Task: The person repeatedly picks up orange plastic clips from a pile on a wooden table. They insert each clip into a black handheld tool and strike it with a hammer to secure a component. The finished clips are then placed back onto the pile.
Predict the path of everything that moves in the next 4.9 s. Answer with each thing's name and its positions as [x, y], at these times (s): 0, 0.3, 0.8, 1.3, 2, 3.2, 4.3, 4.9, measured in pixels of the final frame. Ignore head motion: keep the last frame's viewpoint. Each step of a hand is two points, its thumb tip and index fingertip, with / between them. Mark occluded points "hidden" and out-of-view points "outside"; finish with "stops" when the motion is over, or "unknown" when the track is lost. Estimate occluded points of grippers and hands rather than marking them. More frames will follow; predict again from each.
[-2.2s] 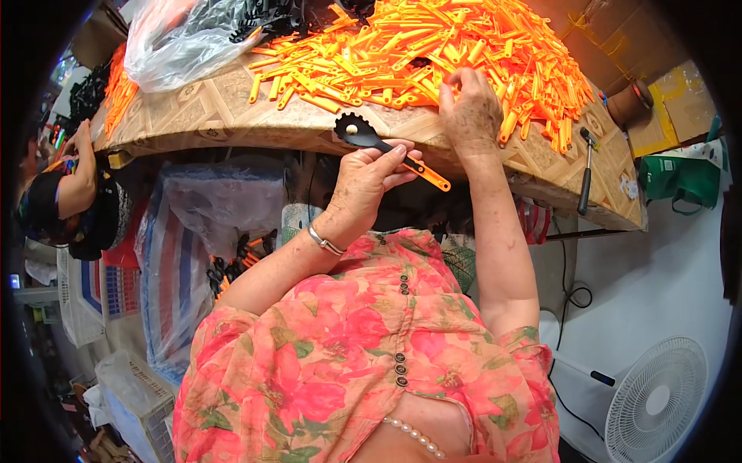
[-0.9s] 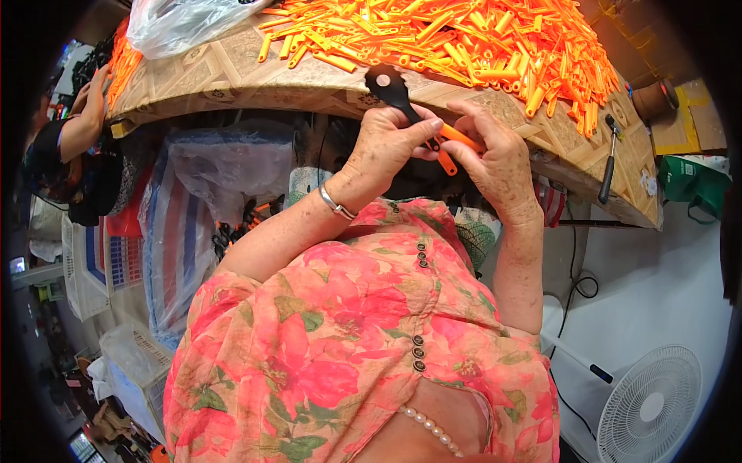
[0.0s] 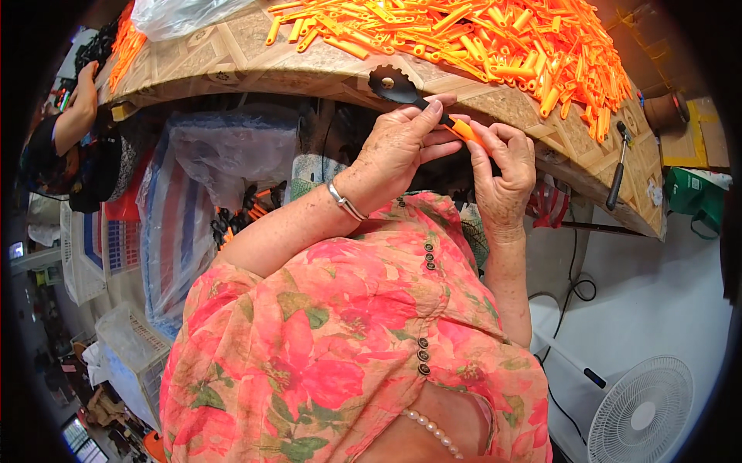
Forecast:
black pasta server with orange handle: [422, 104] [425, 107] [430, 109] [431, 106] [441, 139] [420, 107] [416, 102] [341, 115]
orange plastic handle cover: [471, 135] [470, 137] [475, 140] [477, 144] [501, 156] [440, 74] [437, 71] [367, 73]
small hammer with black grip: [619, 166] [619, 166] [619, 166] [619, 166] [619, 166] [611, 142] [503, 99] [637, 180]
left hand: [437, 99]/[454, 103] [440, 104]/[460, 108] [456, 122]/[467, 117] [454, 122]/[461, 115] [454, 117]/[476, 109] [426, 105]/[435, 109] [420, 94]/[436, 100] [339, 111]/[366, 106]
right hand: [474, 143]/[476, 124] [471, 146]/[474, 126] [470, 147]/[475, 126] [470, 146]/[473, 136] [495, 159]/[502, 148] [591, 167]/[598, 148] [502, 133]/[510, 94] [629, 177]/[643, 170]

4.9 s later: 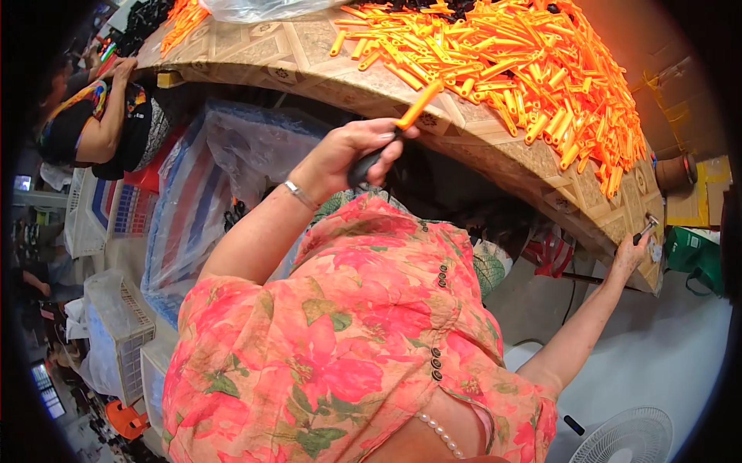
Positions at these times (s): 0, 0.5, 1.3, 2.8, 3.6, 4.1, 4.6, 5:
small hammer with black grip: [639, 236] [630, 215] stops
black pasta server head: hidden hidden hidden hidden [523, 173] [493, 148] [489, 140] [493, 145]
orange plastic handle half: hidden hidden hidden [541, 165] [561, 172] [535, 176] [522, 188] [526, 194]
left hand: [389, 132]/[412, 134] [248, 186]/[245, 175] [401, 42]/[408, 36] outside [504, 172]/[523, 166] [500, 156]/[510, 160] [504, 159]/[511, 155] [507, 163]/[516, 160]
right hand: [631, 233]/[645, 227] [630, 221]/[644, 221] [560, 189]/[565, 168] [542, 174]/[538, 167] [562, 180]/[556, 177] [539, 187]/[538, 183] [522, 196]/[532, 177] [530, 206]/[537, 185]

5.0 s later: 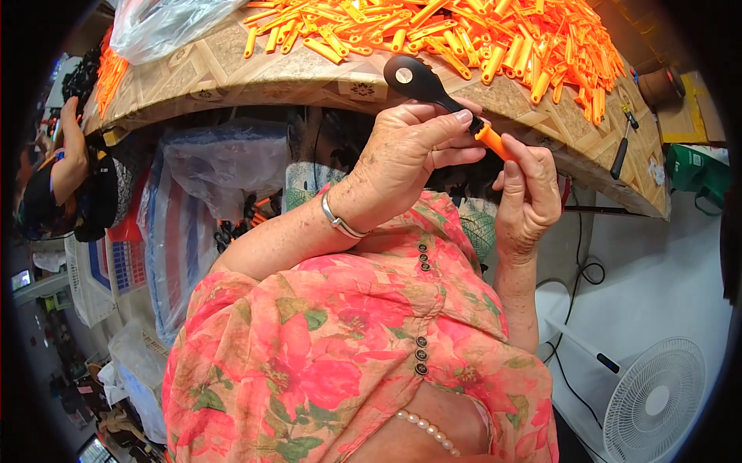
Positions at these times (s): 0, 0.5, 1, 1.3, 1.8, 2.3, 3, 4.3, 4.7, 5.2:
black pasta server head: [441, 97] [443, 106] [434, 103] [433, 102] [433, 102] [439, 103] [453, 126] hidden hidden hidden
orange plastic handle half: [496, 144] [509, 153] [493, 149] [486, 148] [486, 149] [491, 151] [489, 167] [473, 148] [486, 145] [474, 173]
left hand: [462, 114]/[474, 108] [457, 119]/[468, 116] [449, 116]/[461, 113] [453, 118]/[463, 112] [457, 122]/[466, 114] [472, 145]/[476, 120] [474, 172]/[473, 157] [443, 159]/[440, 147] [448, 151]/[447, 136] [444, 168]/[441, 160]
right hand: [505, 156]/[507, 131] [506, 159]/[509, 137] [496, 156]/[498, 134] [488, 158]/[492, 132] [488, 157]/[490, 132] [489, 158]/[494, 137] [482, 169]/[486, 169] [471, 145]/[459, 131] [483, 156]/[483, 117] [468, 175]/[477, 170]

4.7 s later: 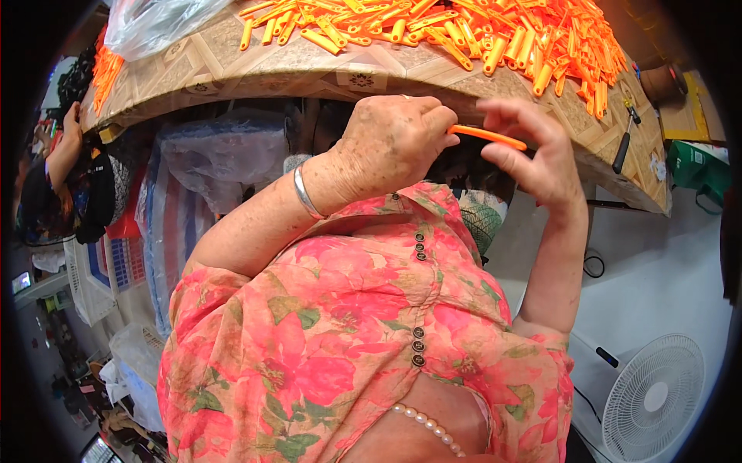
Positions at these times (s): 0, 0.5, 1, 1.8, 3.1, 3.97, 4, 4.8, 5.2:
small hammer with black grip: [626, 134] [626, 134] [626, 134] [626, 134] [488, 107] [479, 112] [484, 107] [624, 148] [615, 134]
black pasta server head: hidden hidden hidden [420, 114] [422, 107] [421, 108] [422, 108] [424, 100] [445, 98]
orange plastic handle half: [488, 137] [476, 165] [467, 141] [442, 66] [439, 62] [437, 60] [437, 60] [478, 80] [498, 100]
left hand: [449, 143]/[448, 127] [444, 159]/[441, 151] [450, 156]/[442, 140] [432, 106]/[446, 97] [428, 95]/[440, 95] [429, 93]/[441, 94] [429, 93]/[442, 94] [429, 108]/[436, 91] [439, 107]/[453, 89]
right hand: [485, 148]/[485, 108] [469, 167]/[478, 162] [474, 145]/[481, 143] [602, 126]/[619, 121] [498, 158]/[492, 119] [496, 154]/[491, 114] [499, 153]/[495, 112] [606, 166]/[623, 149] [598, 133]/[619, 123]

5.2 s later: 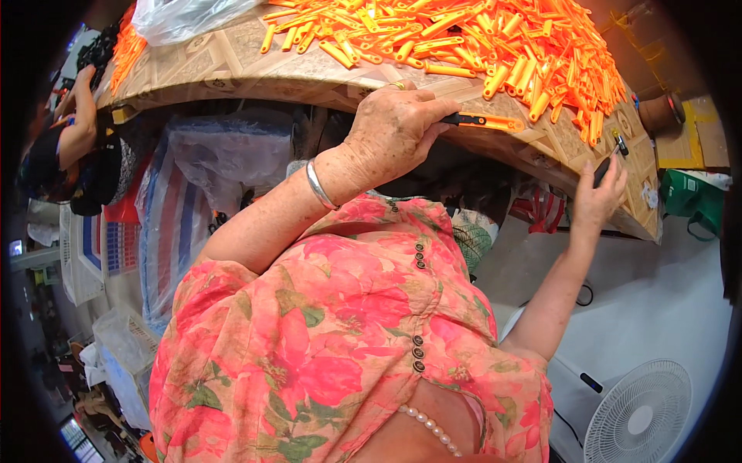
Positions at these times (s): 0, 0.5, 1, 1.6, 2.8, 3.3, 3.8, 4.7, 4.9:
black pasta server head: [445, 118] [480, 90] [418, 90] hidden [366, 83] [349, 70] [317, 58] [373, 84] [357, 84]
orange plastic handle half: [494, 123] [505, 136] [454, 128] hidden [420, 121] [404, 113] [378, 102] [417, 129] [405, 124]
left hand: [439, 126]/[453, 110] [444, 114]/[454, 72] [434, 115]/[446, 112] unknown
right hand: [590, 160]/[611, 151] [499, 142]/[493, 139] [457, 136]/[454, 132] [474, 73]/[481, 68] [482, 71]/[489, 67] [501, 29]/[501, 25] [454, 12]/[464, 8] [473, 19]/[473, 13] [469, 2]/outside

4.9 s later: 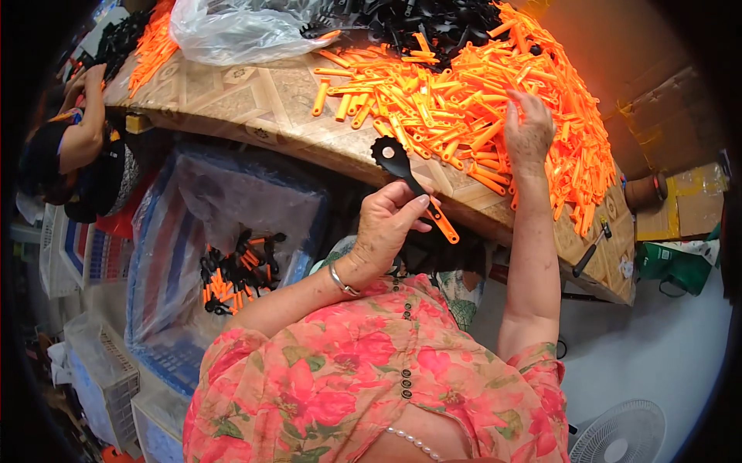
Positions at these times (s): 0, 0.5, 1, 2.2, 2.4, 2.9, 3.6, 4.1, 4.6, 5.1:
black pasta server head: [407, 176] [411, 181] [399, 167] [409, 180] [423, 183] [426, 188] [428, 190] [429, 191] [451, 199] [439, 192]
orange plastic handle half: [444, 223] [445, 227] [442, 212] [445, 223] [458, 231] [457, 234] [458, 236] [458, 238] [469, 247] [456, 251]
orange plastic handle cover: hidden hidden hidden hidden hidden hidden hidden hidden [483, 242] [462, 239]
left hand: [425, 197]/[431, 193] [428, 200]/[434, 194] [415, 185]/[423, 179] [424, 195]/[430, 190] [438, 200]/[443, 197] [440, 204]/[444, 200] unknown
right hand: [508, 103]/[509, 92] [509, 116]/[513, 104] [519, 96]/[523, 94] [574, 177]/[574, 171] [561, 172]/[561, 173] [579, 171]/[583, 166] [551, 162]/[556, 159] [586, 178]/[587, 178] [491, 244]/[499, 244] [461, 244]/[459, 231]

